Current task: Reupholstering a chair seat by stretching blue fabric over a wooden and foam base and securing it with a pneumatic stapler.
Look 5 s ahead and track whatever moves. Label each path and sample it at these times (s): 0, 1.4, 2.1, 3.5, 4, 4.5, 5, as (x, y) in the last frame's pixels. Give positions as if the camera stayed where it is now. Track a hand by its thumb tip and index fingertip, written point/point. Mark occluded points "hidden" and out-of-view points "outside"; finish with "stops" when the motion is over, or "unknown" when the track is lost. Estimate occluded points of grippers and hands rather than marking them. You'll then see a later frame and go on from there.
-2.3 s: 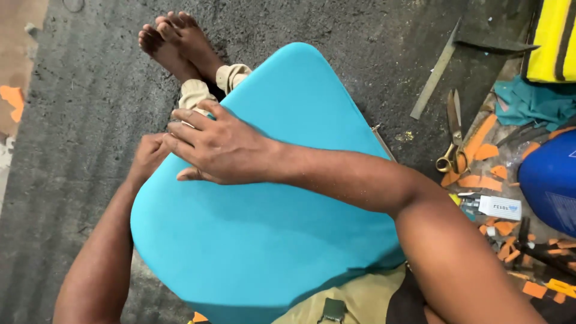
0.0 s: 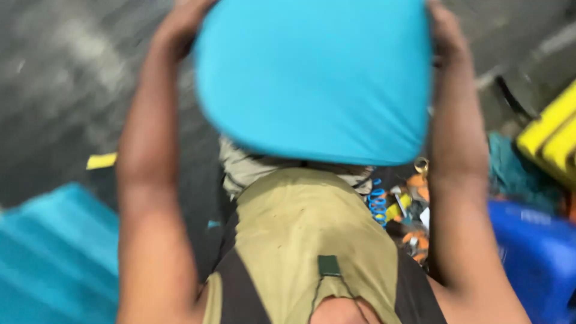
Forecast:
blue fabric-covered chair seat: (313, 72) (310, 66) (296, 75) (305, 69) (305, 83) (295, 54) (313, 52)
right hand: outside/(427, 9) (423, 122)/(408, 130) (406, 113)/(385, 116) (377, 154)/(366, 154) (386, 161)/(378, 156) (378, 167)/(369, 160) (392, 128)/(374, 121)

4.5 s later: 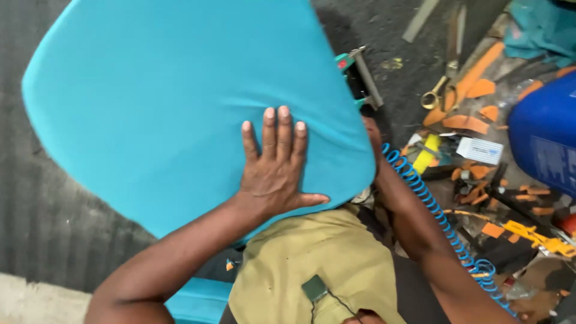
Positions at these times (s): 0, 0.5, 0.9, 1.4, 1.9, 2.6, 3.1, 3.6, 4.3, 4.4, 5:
blue fabric-covered chair seat: (198, 103) (200, 101) (210, 104) (214, 103) (212, 100) (258, 52) (140, 79) (110, 92) (138, 96) (135, 91) (131, 89)
teal pneumatic stapler: (357, 76) (357, 76) (357, 76) (357, 76) (357, 76) (357, 76) (357, 76) (357, 76) (357, 76) (357, 76) outside
left hand: (329, 198)/(299, 121) (350, 194)/(339, 116) (354, 193)/(340, 117) (357, 193)/(344, 118) (359, 192)/(352, 121) (330, 195)/(243, 105) (107, 73)/(37, 58) (115, 96)/(38, 86) (90, 83)/(25, 73) (84, 76)/(17, 66) (98, 78)/(14, 77)
right hand: (362, 128)/(349, 127) (341, 93)/(322, 95) (338, 81)/(331, 86) (336, 68)/(330, 78) (312, 65)/(307, 69) (322, 55)/(313, 73) (117, 64)/(130, 76) (63, 81)/(96, 90) (196, 47)/(200, 46) (280, 35)/(285, 22) (226, 9)/outside

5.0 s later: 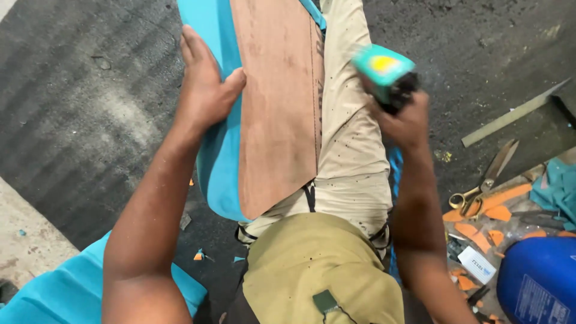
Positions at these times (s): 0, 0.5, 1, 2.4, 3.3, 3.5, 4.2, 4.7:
blue fabric-covered chair seat: (256, 95) (249, 104) (247, 101) (291, 135) (251, 114) (251, 117) (248, 106) (242, 102)
teal pneumatic stapler: (387, 79) (283, 65) (405, 131) hidden (381, 168) (381, 168) (412, 133) (424, 121)
left hand: (242, 72)/(182, 29) (241, 78)/(181, 30) (235, 74)/(188, 34) (325, 168)/(343, 128) (228, 173)/(207, 125) (236, 172)/(197, 128) (247, 138)/(195, 110) (250, 141)/(190, 110)
right hand: (370, 96)/(376, 84) (293, 99)/(292, 85) (393, 136)/(409, 132) (336, 180)/(340, 188) (282, 163)/(291, 179) (278, 160)/(288, 176) (367, 127)/(366, 131) (402, 127)/(418, 122)

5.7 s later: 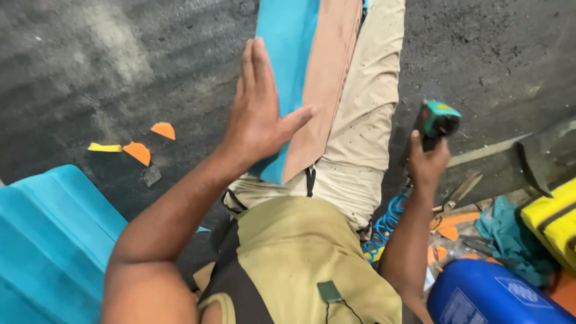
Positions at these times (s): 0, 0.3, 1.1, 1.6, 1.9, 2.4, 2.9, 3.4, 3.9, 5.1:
blue fabric-covered chair seat: (304, 76) (328, 76) (435, 96) (414, 76) (365, 69) (305, 68) (296, 70) (310, 74) (312, 75) (347, 41)
teal pneumatic stapler: (434, 126) (407, 150) hidden hidden (391, 179) (391, 179) (391, 179) (409, 157) (341, 155) hidden
left hand: (304, 111)/(249, 42) (280, 131)/(275, 62) (464, 175)/(494, 157) (421, 182)/(430, 180) (371, 146)/(394, 101) (271, 136)/(234, 64) (273, 137)/(216, 72) (285, 140)/(249, 77) (283, 142)/(253, 82) outside
right hand: (404, 138)/(413, 131) (397, 151)/(413, 143) (446, 200)/(444, 201) (410, 180)/(407, 173) (363, 156)/(360, 181) (295, 153)/(300, 170) (383, 153)/(385, 155) (400, 160)/(408, 157) (338, 176)/(348, 144) outside

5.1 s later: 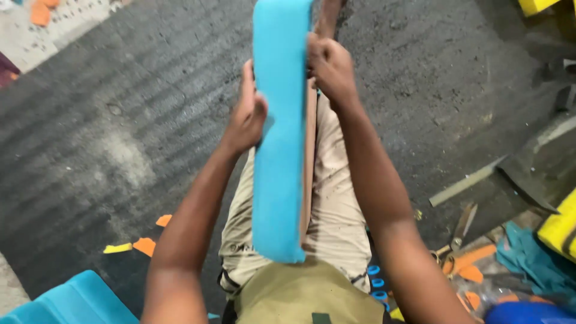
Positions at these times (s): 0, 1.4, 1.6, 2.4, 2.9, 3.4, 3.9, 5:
blue fabric-covered chair seat: (284, 131) (292, 115) (296, 113) (303, 126) (295, 127) (252, 125) (240, 107) (242, 120)
teal pneumatic stapler: hidden (390, 184) (390, 184) (390, 184) (390, 184) (390, 184) (390, 184) (281, 28)
left hand: (264, 108)/(243, 64) (293, 23)/outside (278, 9)/outside (280, 29)/outside (278, 27)/outside (249, 49)/(205, 7) (225, 43)/(212, 8) (233, 56)/(191, 9)
right hand: (314, 50)/(314, 62) (332, 41)/(330, 42) (320, 26)/(316, 30) (337, 32)/(342, 42) (320, 34)/(320, 42) (266, 36)/(267, 55) (346, 136)/(352, 132) (274, 64)/(273, 60)

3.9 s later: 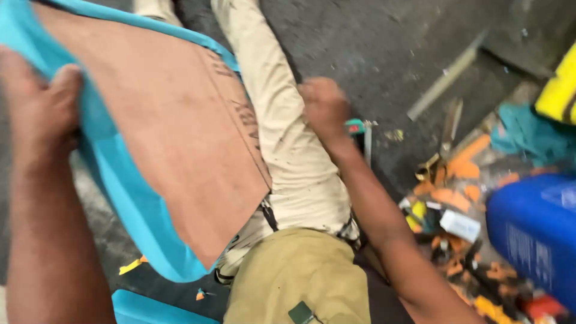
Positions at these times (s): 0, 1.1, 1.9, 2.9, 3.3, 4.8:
blue fabric-covered chair seat: (153, 131) (165, 143) (164, 128) (169, 119) (162, 128) (162, 134)
teal pneumatic stapler: (360, 135) (106, 39) (319, 119) (339, 103) (248, 56) (311, 101)
left hand: (78, 69)/(28, 31) (105, 75)/(5, 44) (103, 54)/(44, 24) (132, 78)/(40, 48) (131, 88)/(30, 59) (157, 101)/(49, 59)
right hand: (293, 99)/(297, 92) (148, 73)/(148, 65) (237, 93)/(243, 86) (325, 122)/(348, 101) (254, 79)/(258, 69) (247, 62)/(254, 53)

